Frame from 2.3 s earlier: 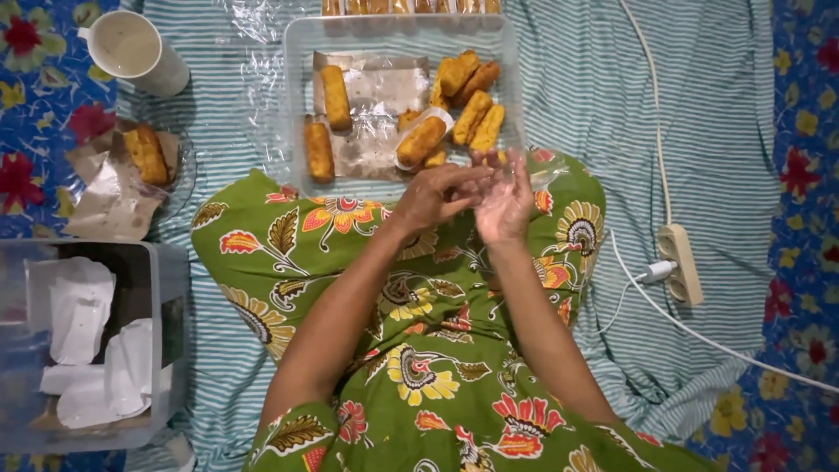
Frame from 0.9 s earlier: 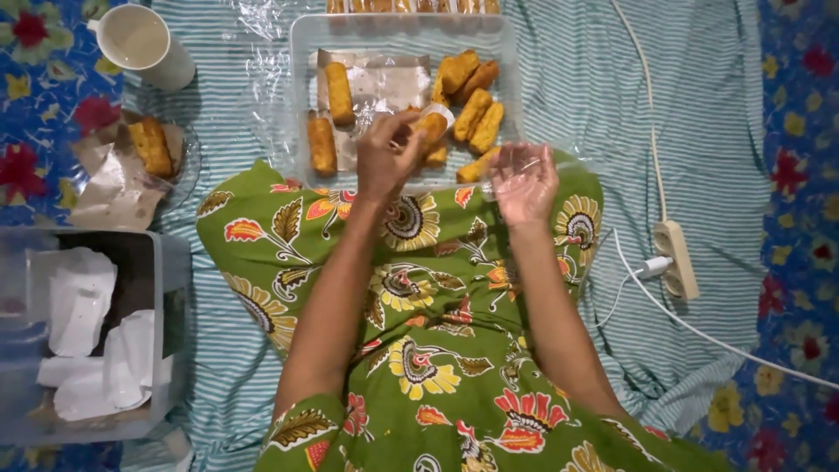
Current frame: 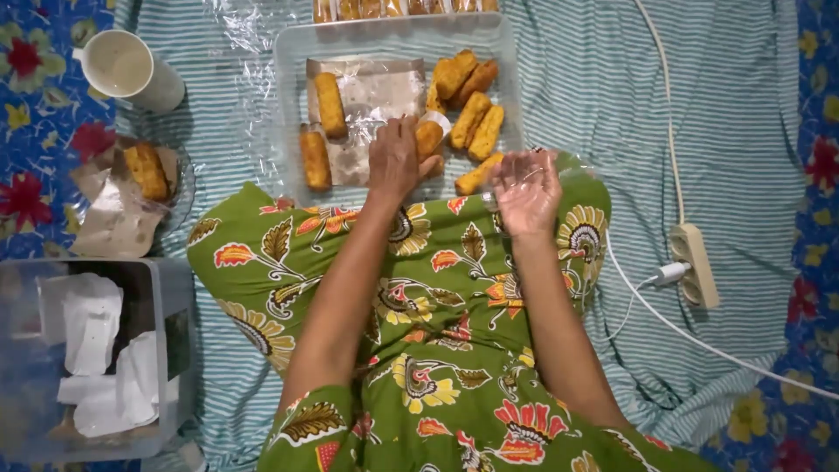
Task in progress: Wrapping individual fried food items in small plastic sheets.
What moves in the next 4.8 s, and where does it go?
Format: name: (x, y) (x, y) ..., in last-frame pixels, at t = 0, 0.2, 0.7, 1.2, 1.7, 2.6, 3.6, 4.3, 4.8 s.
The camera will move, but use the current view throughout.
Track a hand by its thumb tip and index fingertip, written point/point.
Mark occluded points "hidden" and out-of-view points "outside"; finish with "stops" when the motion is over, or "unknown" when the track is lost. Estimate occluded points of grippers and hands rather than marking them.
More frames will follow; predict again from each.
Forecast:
fried roll in white paper liner: (426, 138) (427, 136) (433, 137) (478, 187) (485, 186) (486, 181) (480, 166) (505, 171) (509, 159)
small clear plastic wrapper: (543, 173) (542, 172) (555, 161) (576, 152) (559, 159) (558, 143) (543, 133) (586, 134) (561, 141)
left hand: (436, 163)/(412, 119) (432, 161)/(415, 134) (434, 156)/(420, 138) (469, 207)/(472, 176) (473, 205)/(475, 177) (472, 198)/(473, 174) (476, 187)/(469, 166) (481, 200)/(483, 176) (477, 196)/(476, 174)
right hand: (549, 156)/(531, 155) (549, 153)/(530, 151) (561, 145)/(539, 142) (574, 139)/(550, 133) (559, 147)/(531, 138) (532, 149)/(514, 132) (491, 160)/(480, 139) (541, 142)/(525, 125) (502, 158)/(489, 139)

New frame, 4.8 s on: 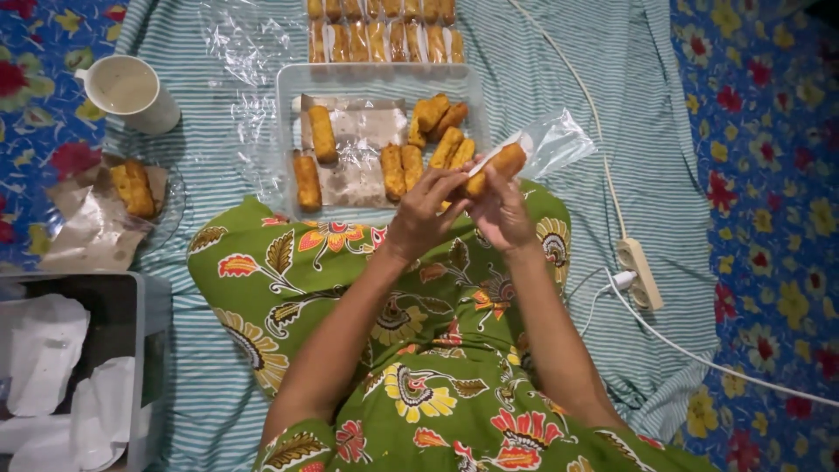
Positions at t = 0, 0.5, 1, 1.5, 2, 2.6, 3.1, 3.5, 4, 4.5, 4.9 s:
fried roll in white paper liner: (494, 169) (496, 161) (498, 164) (501, 167) (493, 155) (483, 155) (478, 150) (486, 149) (492, 150) (491, 155) (501, 153)
small clear plastic wrapper: (537, 151) (538, 138) (537, 139) (535, 144) (511, 142) (492, 151) (483, 151) (490, 153) (494, 155) (493, 159) (501, 158)
left hand: (470, 199)/(471, 178) (467, 192)/(465, 170) (472, 192)/(469, 179) (474, 196)/(474, 179) (467, 189)/(466, 180) (451, 177)/(447, 165) (449, 178)/(450, 172) (460, 185)/(462, 181) (466, 187)/(466, 175) (467, 188)/(469, 186) (471, 190)/(479, 189)
right hand: (489, 168)/(476, 154) (546, 157)/(495, 132) (534, 147)/(506, 128) (528, 143)/(507, 130) (479, 159)/(477, 144) (444, 177)/(445, 164) (441, 188)/(460, 146) (507, 163)/(465, 144) (503, 157)/(471, 147) (482, 166)/(480, 154) (498, 160)/(496, 153)

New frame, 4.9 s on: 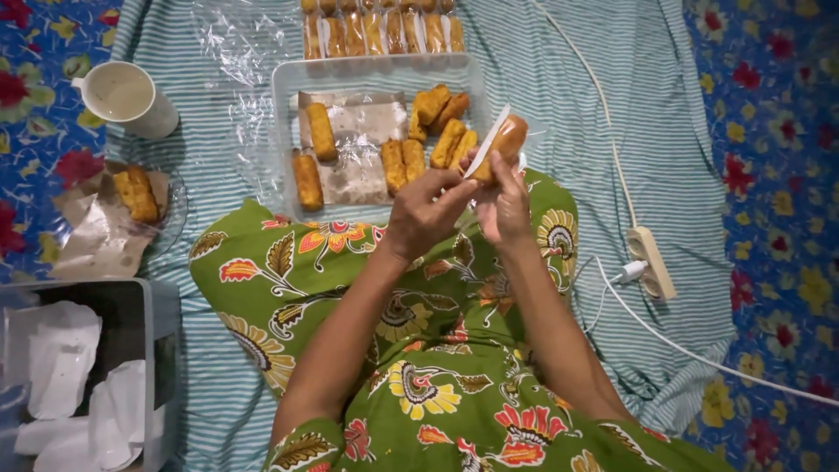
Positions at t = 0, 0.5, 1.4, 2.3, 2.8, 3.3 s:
fried roll in white paper liner: (498, 148) (508, 148) (505, 152) (459, 219) (464, 213) (468, 223)
small clear plastic wrapper: (498, 153) (505, 156) (504, 158) (459, 218) (464, 211) (467, 219)
left hand: (468, 189)/(475, 188) (460, 198)/(472, 195) (475, 210)/(468, 208) (456, 198)/(456, 195) (448, 194)/(444, 195) (445, 202)/(438, 206)
right hand: (496, 155)/(494, 147) (507, 154)/(496, 150) (506, 160)/(495, 152) (464, 236)/(452, 215) (485, 208)/(487, 211) (486, 214)/(494, 223)

